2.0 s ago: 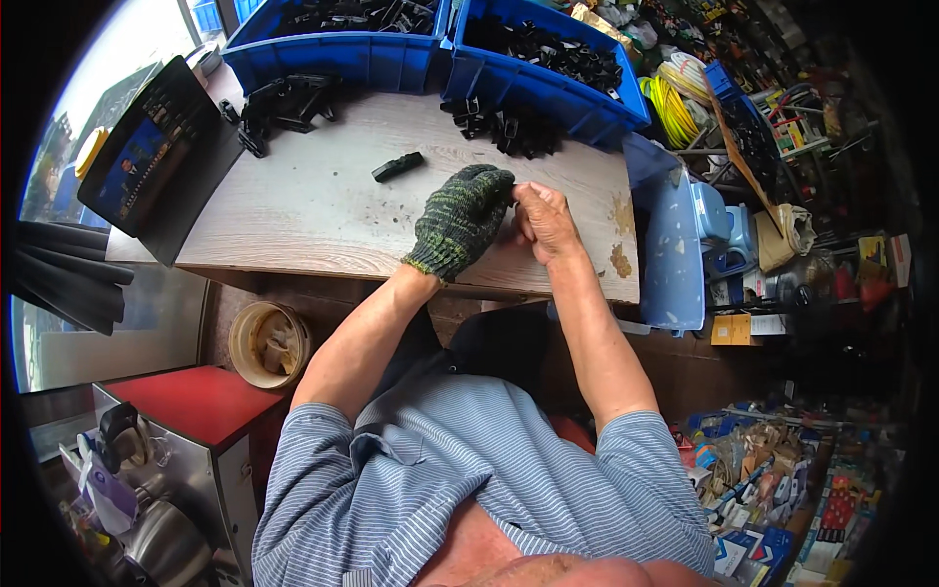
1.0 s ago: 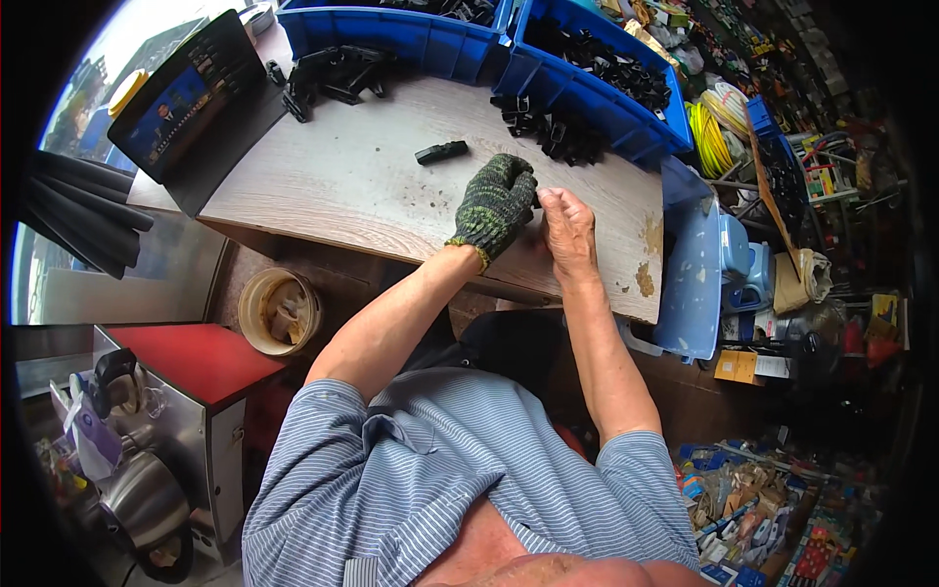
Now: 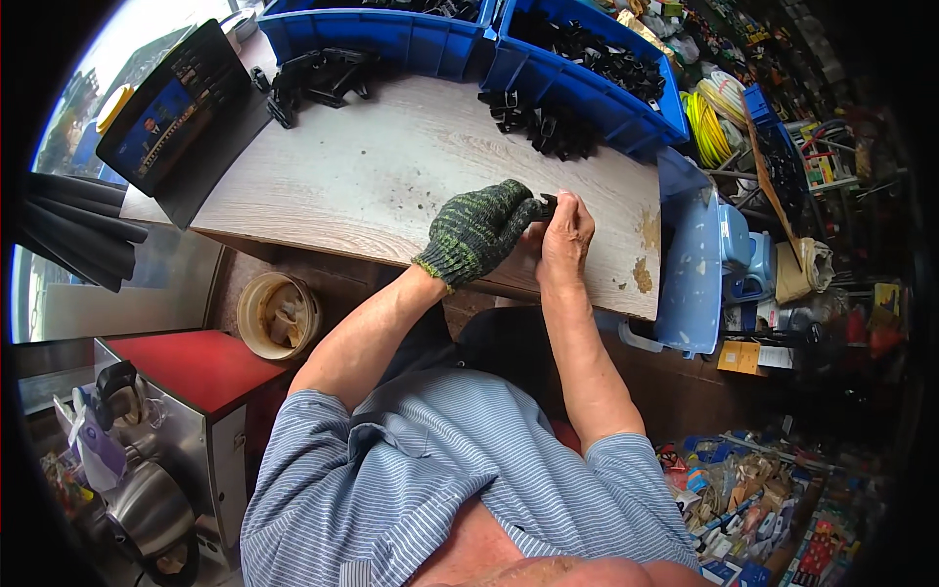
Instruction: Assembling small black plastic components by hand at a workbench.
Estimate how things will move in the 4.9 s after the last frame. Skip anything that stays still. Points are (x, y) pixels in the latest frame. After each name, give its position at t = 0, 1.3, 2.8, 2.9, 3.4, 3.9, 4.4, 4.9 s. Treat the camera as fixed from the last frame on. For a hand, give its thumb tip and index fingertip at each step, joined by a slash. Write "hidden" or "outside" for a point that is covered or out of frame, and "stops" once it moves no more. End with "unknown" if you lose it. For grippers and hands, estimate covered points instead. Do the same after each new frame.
left hand: (527, 210)/(527, 204) (335, 122)/(335, 106) (429, 153)/(428, 141) (429, 154)/(426, 141) (419, 149)/(418, 128) (416, 146)/(413, 131) (415, 147)/(413, 132) (503, 197)/(499, 174)
right hand: (567, 188)/(550, 206) (566, 195)/(554, 207) (583, 141)/(588, 151) (581, 140)/(587, 150) (590, 159)/(592, 167) (591, 162)/(597, 172) (571, 152)/(580, 159) (586, 165)/(586, 176)

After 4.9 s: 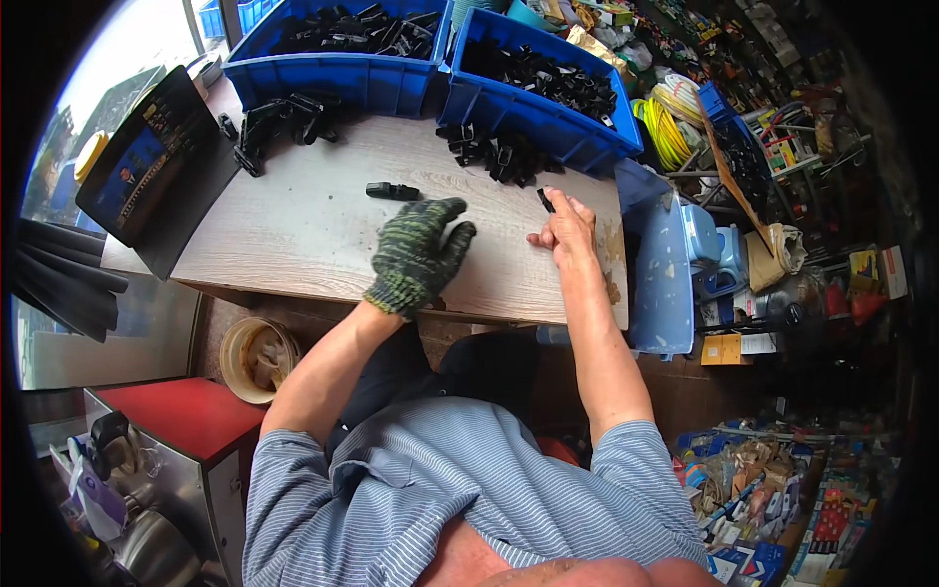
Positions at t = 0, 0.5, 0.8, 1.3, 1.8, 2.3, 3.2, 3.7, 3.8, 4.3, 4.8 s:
long black plastic piece: (393, 191) (393, 191) (393, 191) (393, 191) (393, 191) (403, 182) (478, 216) (520, 237) (520, 238) stops
small black plastic clip: (546, 200) (523, 216) (531, 213) (527, 216) (523, 220) (519, 224) (524, 227) stops
left hand: (468, 228)/(462, 205) (527, 232)/(518, 213) (527, 238)/(520, 217) (524, 228)/(512, 221) (500, 227)/(495, 220) (395, 192)/(383, 189) (520, 237)/(512, 211) (510, 236)/(507, 212) (530, 241)/(521, 210) (494, 218)/(476, 191) (333, 139)/(331, 134)
right hand: (547, 187)/(548, 197) (529, 204)/(529, 216) (534, 206)/(530, 210) (531, 203)/(527, 210) (515, 209)/(506, 217) (531, 209)/(521, 237) (536, 213)/(529, 235) (539, 217)/(530, 233) stops

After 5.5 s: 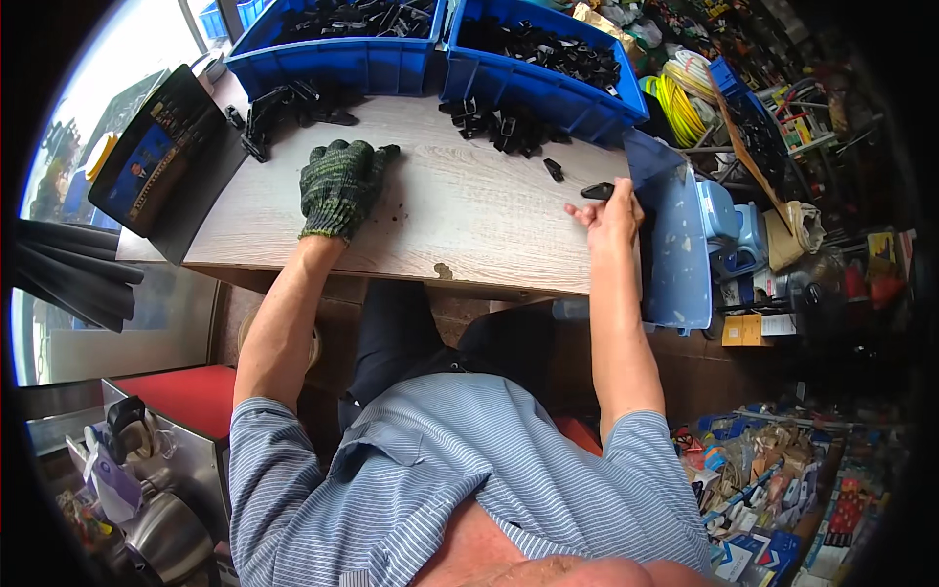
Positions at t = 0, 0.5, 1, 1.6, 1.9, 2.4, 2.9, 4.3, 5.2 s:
small black plastic clip: (553, 169) (553, 169) (534, 185) (508, 208) (515, 202) (526, 204) (533, 210) hidden hidden
long black plastic piece: (387, 153) (444, 177) (444, 179) (433, 182) (443, 176) (515, 216) (525, 219) hidden hidden
left hand: (380, 157)/(364, 161) (439, 183)/(436, 178) (442, 179)/(436, 160) (500, 215)/(494, 210) (446, 183)/(432, 160) (499, 216)/(498, 206) (508, 207)/(505, 191) (421, 171)/(426, 156) (451, 181)/(453, 159)
right hand: (622, 176)/(609, 191) (575, 161)/(583, 174) (551, 164)/(560, 174) (506, 190)/(505, 209) (524, 189)/(518, 211) (544, 195)/(525, 204) (543, 201)/(534, 217) (579, 150)/(585, 155) (539, 172)/(541, 180)

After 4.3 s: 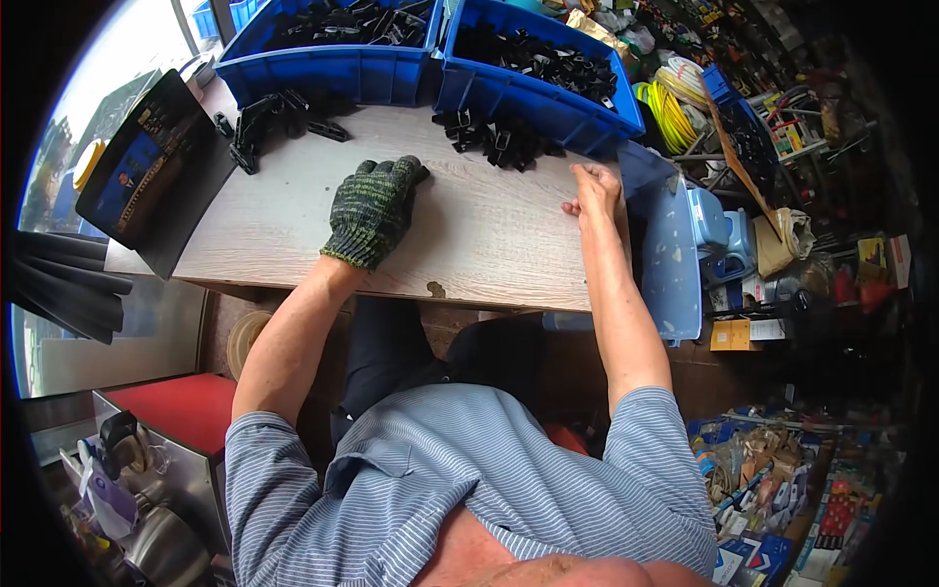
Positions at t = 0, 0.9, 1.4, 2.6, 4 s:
long black plastic piece: (421, 173) (415, 179) (412, 183) (504, 233) hidden
small black plastic clip: hidden (529, 192) (508, 208) (517, 217) hidden
left hand: (414, 185)/(419, 170) (445, 196)/(447, 174) (502, 220)/(501, 195) (483, 234)/(484, 220) (472, 126)/(462, 137)
right hand: (573, 163)/(578, 167) (533, 186)/(534, 195) (508, 203)/(507, 217) (533, 203)/(517, 222) (674, 218)/(660, 226)

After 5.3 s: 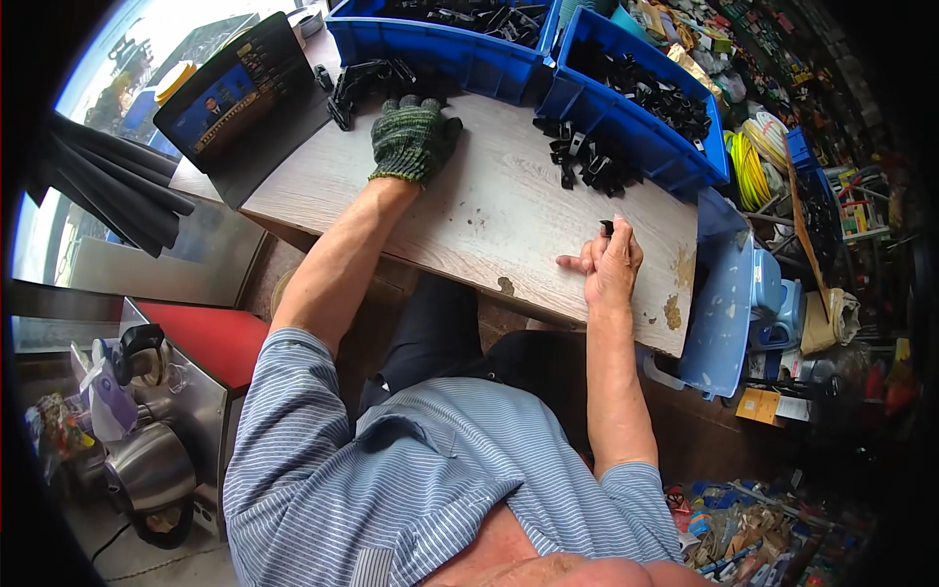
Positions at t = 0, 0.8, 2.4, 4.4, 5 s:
left hand: (453, 121)/(438, 105) (447, 129)/(447, 112) (597, 241)/(595, 221) (594, 213)/(591, 185) (581, 232)/(598, 188)
right hand: (619, 214)/(604, 238) (616, 216)/(605, 240) (613, 228)/(608, 250) (600, 196)/(593, 204) (599, 194)/(584, 218)

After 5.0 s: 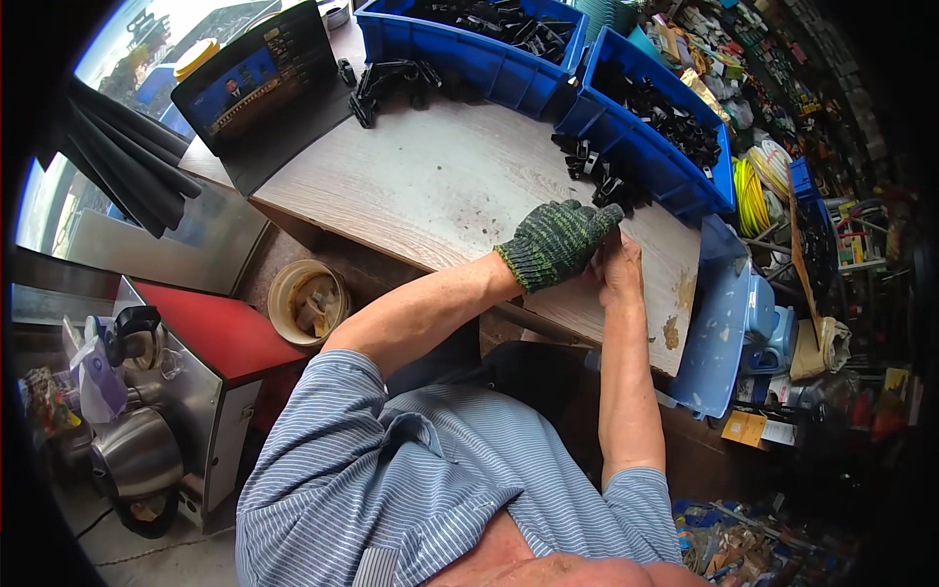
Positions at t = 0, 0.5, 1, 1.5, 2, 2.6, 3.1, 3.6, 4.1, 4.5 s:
small black plastic clip: (604, 229) (604, 239) (607, 238) (610, 241) stops
long black plastic piece: hidden hidden hidden hidden (542, 207) (603, 250) stops
left hand: (591, 251)/(611, 210) (469, 102)/(468, 82) (510, 168)/(522, 158) (517, 193)/(523, 173) (533, 214)/(527, 208) (591, 239)/(587, 232) (597, 238)/(591, 247) (605, 246)/(597, 255) (609, 252)/(601, 251) (596, 240)/(592, 252)
right hand: (612, 216)/(594, 238) (616, 224)/(607, 247) (618, 225)/(608, 245) (626, 228)/(611, 250) (627, 229)/(612, 252) (636, 237)/(612, 244) (630, 239)/(611, 251) (628, 242)/(618, 266) (627, 244)/(619, 269) (628, 243)/(612, 254)

